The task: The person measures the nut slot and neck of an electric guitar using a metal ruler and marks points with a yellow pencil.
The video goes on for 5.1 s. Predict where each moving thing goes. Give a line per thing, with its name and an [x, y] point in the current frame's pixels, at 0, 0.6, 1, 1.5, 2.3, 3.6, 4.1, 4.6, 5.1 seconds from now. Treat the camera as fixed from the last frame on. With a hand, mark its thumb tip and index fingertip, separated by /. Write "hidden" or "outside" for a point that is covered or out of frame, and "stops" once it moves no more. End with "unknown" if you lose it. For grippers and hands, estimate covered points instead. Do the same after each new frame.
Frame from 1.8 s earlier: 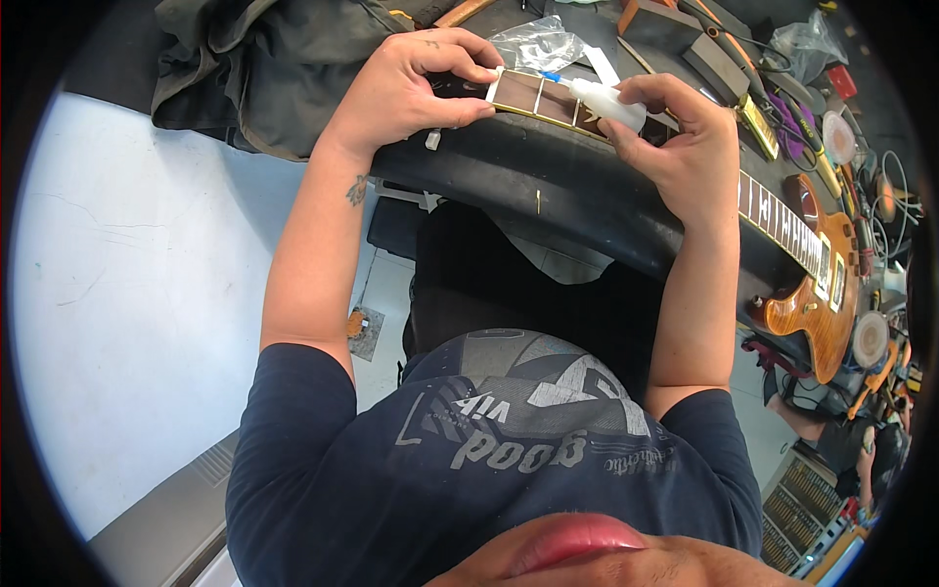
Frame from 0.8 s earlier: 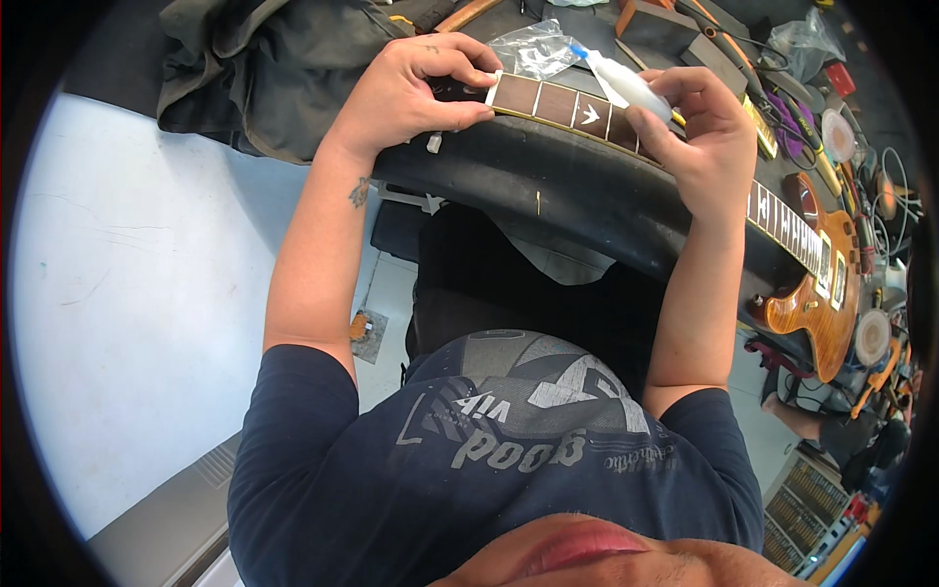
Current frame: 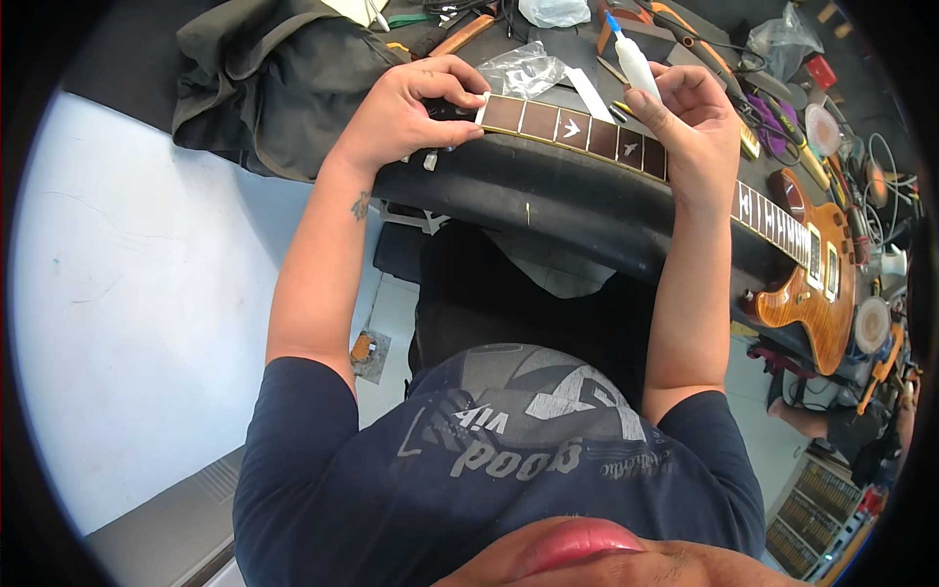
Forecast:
white glue bottle with blue nozzle: [634, 63] [630, 63] [628, 65] [632, 65] [634, 63] [684, 40] [610, 97] [706, 54] [658, 60]
right hand: [633, 90]/[653, 80] [627, 88]/[648, 76] [625, 92]/[644, 79] [628, 92]/[648, 81] [629, 88]/[649, 77] [673, 50]/[676, 30] [618, 112]/[627, 85] [706, 59]/[699, 50] [653, 74]/[670, 64]

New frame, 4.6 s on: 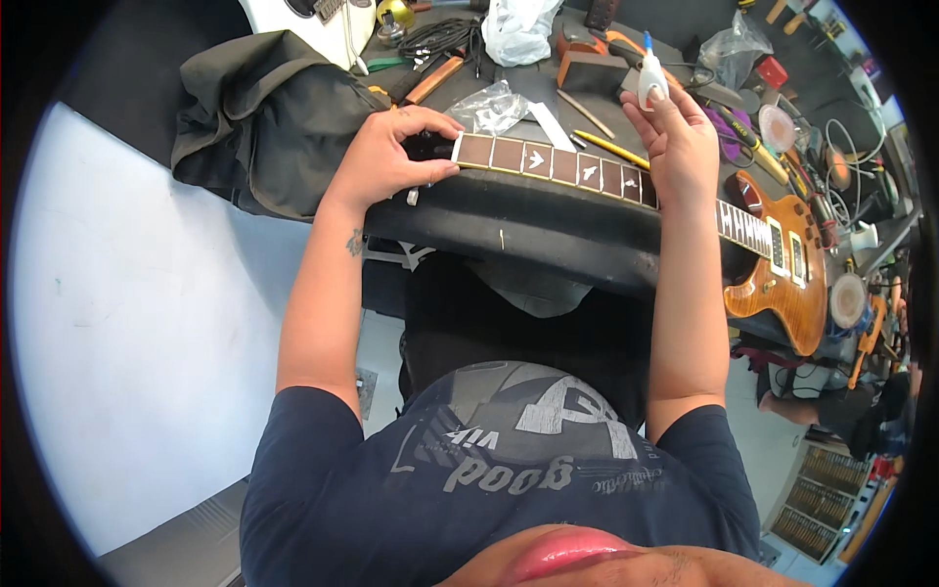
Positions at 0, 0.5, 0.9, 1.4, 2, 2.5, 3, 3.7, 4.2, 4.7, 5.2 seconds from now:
white glue bottle with blue nozzle: [651, 79] [613, 87] [613, 98] stops
left hand: [449, 166]/[455, 135] [452, 167]/[457, 131] [452, 163]/[457, 106] [457, 166]/[467, 98] [448, 170]/[455, 104] [460, 217]/[446, 134] [466, 216]/[446, 137] [464, 184]/[452, 114] [464, 185]/[456, 112] [458, 190]/[449, 117] [453, 206]/[442, 148]
right hand: [654, 83]/[648, 74] [609, 100]/[625, 89] [635, 108]/[657, 101] [564, 213]/[568, 203] [557, 230]/[557, 227] [552, 231]/[553, 224] stops

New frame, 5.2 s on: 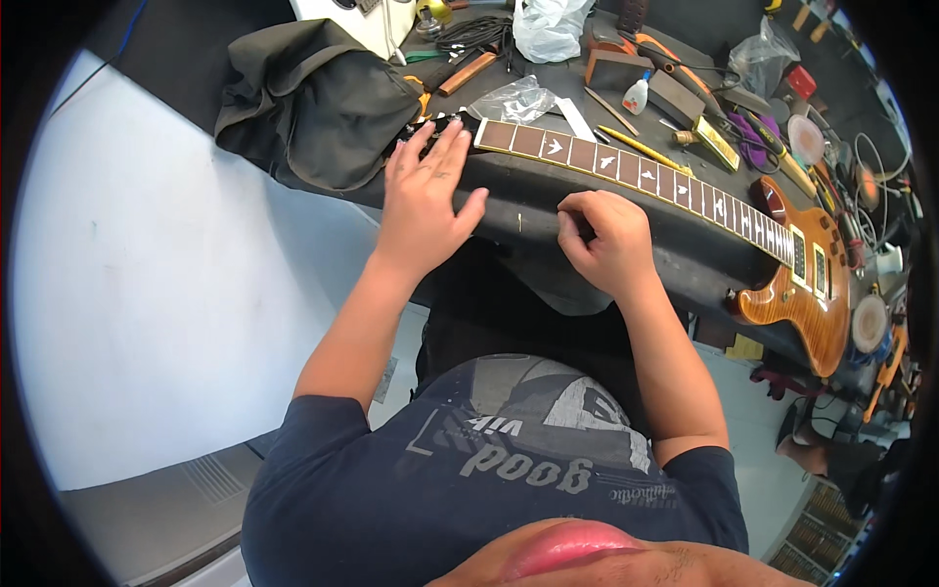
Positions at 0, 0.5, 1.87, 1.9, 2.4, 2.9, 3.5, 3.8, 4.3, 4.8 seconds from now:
dark olive cloth: [315, 109] [315, 109] [315, 109] [315, 109] [315, 109] [315, 109] [315, 109] [315, 109] [323, 108] [333, 102]
left hand: [476, 188]/[468, 132] [478, 185]/[476, 139] [498, 170]/[489, 106] [498, 173]/[488, 108] [492, 180]/[480, 117] [490, 175]/[478, 117] [464, 183]/[458, 182] [370, 113]/[354, 83] [305, 88]/[290, 67] [315, 84]/[289, 55]

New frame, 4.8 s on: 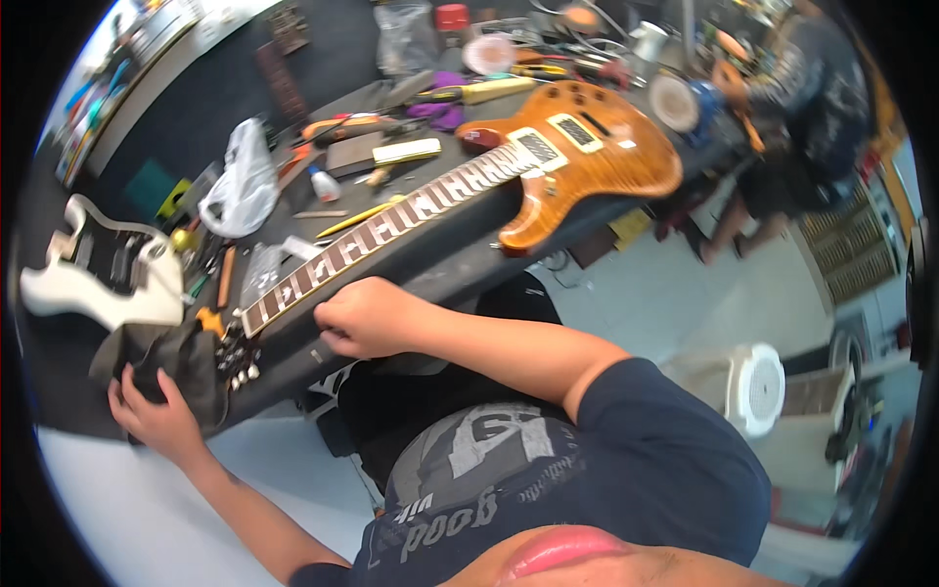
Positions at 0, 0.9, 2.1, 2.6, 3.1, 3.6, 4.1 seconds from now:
amber electric guitar: [506, 161] [506, 161] [506, 161] [519, 160] [533, 153] [551, 151] [551, 151]
blue bench grinder with round disc: [678, 104] [678, 104] [720, 115] [707, 109] stops
left hand: [150, 368]/[124, 361] [270, 359]/[256, 346] [304, 345]/[300, 338] [257, 321]/[276, 304] [274, 301]/[286, 291] [311, 303]/[332, 303] [295, 317]/[284, 297]
right hand: [332, 333]/[343, 322] [649, 180]/[644, 181] [718, 125]/[727, 129] [637, 221]/[643, 213] [563, 233]/[566, 252] [360, 316]/[371, 311] [366, 311]/[378, 304]

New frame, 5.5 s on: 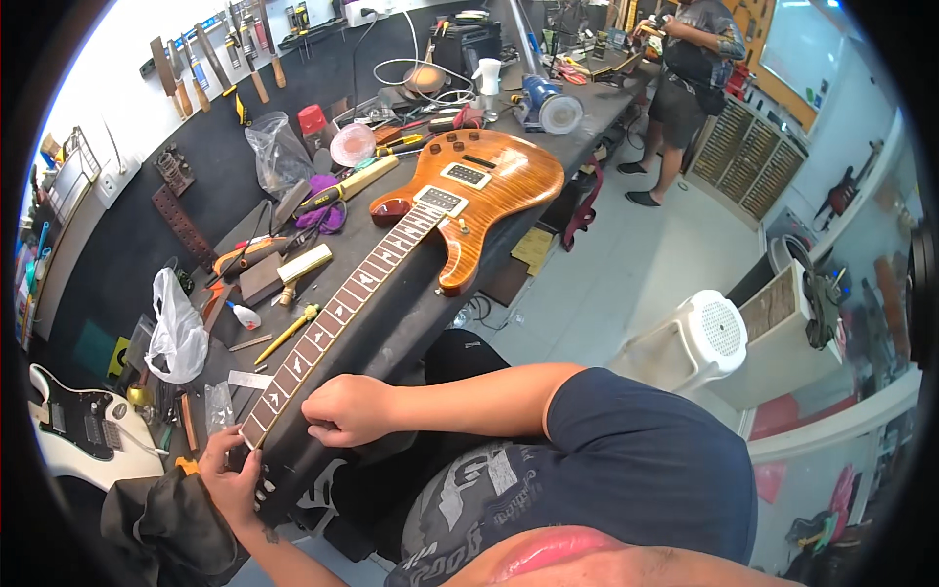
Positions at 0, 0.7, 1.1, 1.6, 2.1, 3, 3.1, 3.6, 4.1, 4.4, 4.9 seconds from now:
left hand: [255, 453]/[239, 437] [254, 447]/[237, 434] [260, 446]/[241, 432] [265, 452]/[248, 444] [272, 456]/[254, 446] [685, 208]/[674, 201] [700, 202]/[687, 194] [739, 169]/[729, 164] [751, 131]/[748, 131] [739, 131]/[735, 130] [710, 109]/[706, 109]
right hand: [318, 430]/[327, 417] [319, 431]/[328, 417] [320, 420]/[330, 413] [330, 429]/[336, 422] [335, 442]/[336, 430] [678, 253]/[675, 258] [713, 249]/[711, 256] [735, 266]/[732, 270] [762, 192]/[761, 195] [767, 163]/[765, 165] [717, 64]/[717, 66]

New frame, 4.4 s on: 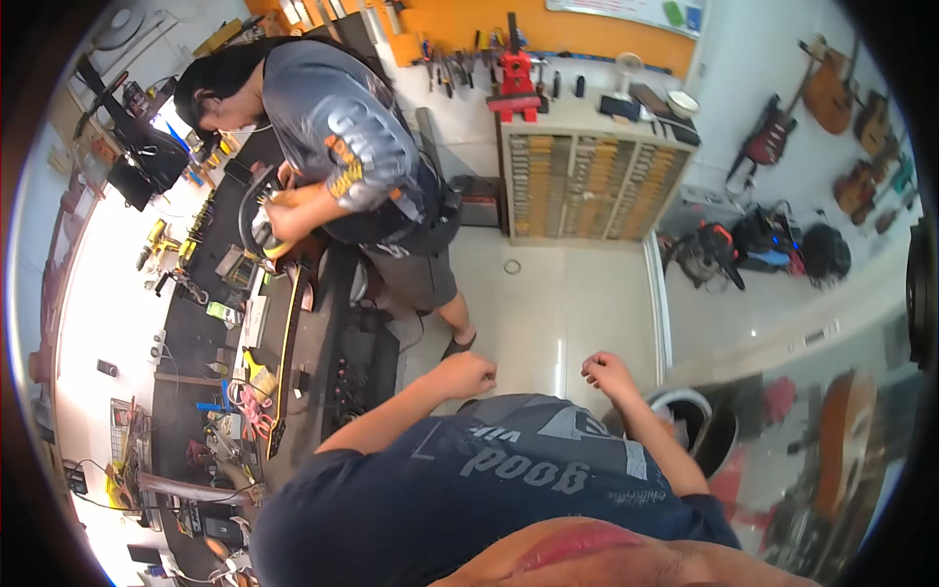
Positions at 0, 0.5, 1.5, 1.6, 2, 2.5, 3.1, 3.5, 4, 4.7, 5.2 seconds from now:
metal ruler: hidden hidden [349, 28] [346, 25] [344, 106] [441, 541] outside outside outside outside outside
left hand: [494, 379]/[487, 373] [440, 308]/[435, 309] [509, 346]/[509, 355] [518, 350]/[517, 359] [534, 357]/[531, 367] [463, 535]/[435, 542] outside outside outside outside outside
right hand: [586, 361]/[583, 364] [448, 106]/[449, 111] [349, 32]/[347, 30] [347, 32]/[344, 30] [397, 38]/[395, 35] [449, 477]/[434, 481] outside outside outside outside outside

